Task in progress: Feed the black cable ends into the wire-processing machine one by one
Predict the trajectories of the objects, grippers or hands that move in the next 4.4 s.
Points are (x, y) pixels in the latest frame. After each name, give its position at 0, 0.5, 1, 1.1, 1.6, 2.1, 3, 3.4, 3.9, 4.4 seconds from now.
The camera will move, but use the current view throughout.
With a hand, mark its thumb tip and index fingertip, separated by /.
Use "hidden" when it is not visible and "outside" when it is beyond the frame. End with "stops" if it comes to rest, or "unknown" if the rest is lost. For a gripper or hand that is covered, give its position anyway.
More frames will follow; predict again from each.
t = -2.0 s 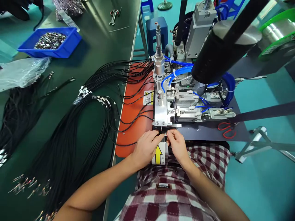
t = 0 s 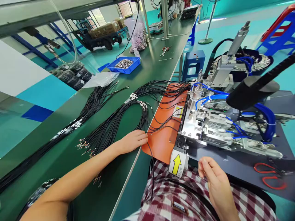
black cable: (151, 150) (159, 141) (154, 142) (155, 142) stops
left hand: (144, 141)/(149, 142) (151, 139)/(154, 139) (181, 159)/(185, 159) (189, 163)/(192, 161) (194, 157)/(201, 153) (195, 155)/(196, 156) (196, 158)/(194, 158) (198, 158)/(194, 159) (198, 161)/(194, 161) (197, 166)/(194, 166)
right hand: (202, 159)/(199, 164) (189, 164)/(189, 154) (198, 164)/(196, 162) (198, 163)/(196, 165) (203, 158)/(199, 160) (192, 158)/(191, 161) (197, 157)/(196, 159) (198, 156)/(195, 160) (197, 159)/(195, 163) (195, 158)/(194, 166)

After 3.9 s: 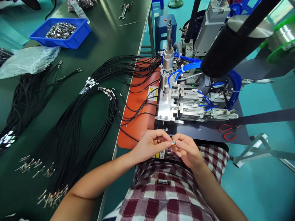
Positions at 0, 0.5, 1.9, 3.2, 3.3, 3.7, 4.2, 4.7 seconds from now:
left hand: (176, 144)/(172, 143) (176, 148)/(173, 148) (160, 133)/(166, 132) (159, 133)/(164, 129) stops
right hand: (175, 141)/(174, 144) (173, 140)/(173, 147) (172, 130)/(173, 136) (170, 128)/(169, 133) stops

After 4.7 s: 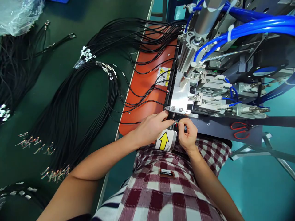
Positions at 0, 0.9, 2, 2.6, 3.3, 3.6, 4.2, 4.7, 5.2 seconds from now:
left hand: (167, 124)/(172, 123) (167, 125)/(172, 123) (168, 125)/(171, 123) (169, 125)/(173, 123) (165, 129)/(172, 124) stops
right hand: (179, 123)/(178, 126) (180, 121)/(179, 127) (180, 120)/(178, 126) (180, 121)/(178, 126) (178, 127)/(176, 129) (179, 127)/(177, 128) (179, 120)/(178, 121) (179, 122)/(178, 123) (184, 119)/(180, 125)

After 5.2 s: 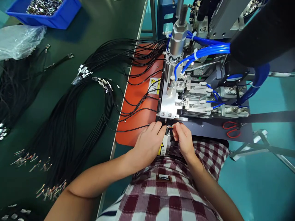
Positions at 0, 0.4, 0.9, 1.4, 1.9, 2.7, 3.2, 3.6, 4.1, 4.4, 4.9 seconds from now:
black cable: (128, 131) (128, 132) (127, 130) (129, 131) (130, 130) (127, 125) (132, 116) stops
black cable: hidden hidden hidden hidden hidden hidden hidden (99, 126) (129, 125) (133, 137) (130, 136)
left hand: (159, 135)/(164, 130) (155, 131)/(159, 130) (153, 130)/(156, 131) (164, 134)/(167, 129) (161, 134)/(168, 128) (150, 127)/(153, 116) (110, 129)/(110, 128) (97, 130)/(100, 129) (118, 120)/(122, 114) (141, 139)/(143, 134) (174, 148)/(182, 141)
right hand: (176, 123)/(174, 129) (171, 124)/(171, 128) (171, 124)/(171, 129) (173, 125)/(171, 129) (172, 124)/(172, 129) (185, 128)/(179, 131) (194, 135)/(190, 137) (189, 135)/(185, 138) (161, 154)/(165, 134) (165, 149)/(166, 148) (176, 144)/(174, 141)

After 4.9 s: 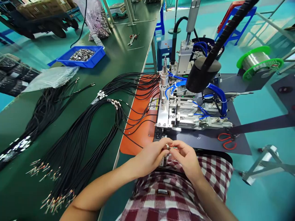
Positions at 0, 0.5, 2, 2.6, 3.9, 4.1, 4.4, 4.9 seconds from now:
left hand: (168, 150)/(174, 145) (167, 143)/(171, 137) (166, 147)/(174, 139) (163, 151)/(172, 144) (167, 142)/(168, 142) (168, 142)/(167, 143) (167, 140)/(164, 143) (167, 139)/(164, 143)
right hand: (170, 148)/(169, 147) (173, 142)/(172, 146) (174, 146)/(173, 151) (168, 153)/(168, 159) (167, 146)/(166, 150) (165, 147)/(165, 154) (163, 148)/(163, 153) (167, 142)/(168, 143)

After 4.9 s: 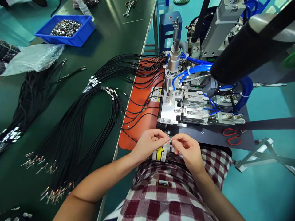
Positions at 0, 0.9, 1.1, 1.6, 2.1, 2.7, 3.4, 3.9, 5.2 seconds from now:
left hand: (173, 138)/(169, 142) (173, 145)/(169, 146) (174, 148)/(170, 148) (171, 140)/(168, 142) (171, 140)/(169, 142) (172, 140)/(168, 142) (172, 141)/(169, 143) (173, 141)/(168, 146) (162, 135)/(168, 132)
right hand: (172, 140)/(172, 141) (172, 142)/(174, 145) (172, 142)/(174, 147) (171, 143)/(172, 145) (170, 140)/(172, 143) (171, 141)/(171, 144) (171, 140)/(171, 144) (172, 141)/(171, 145) (172, 131)/(172, 136)

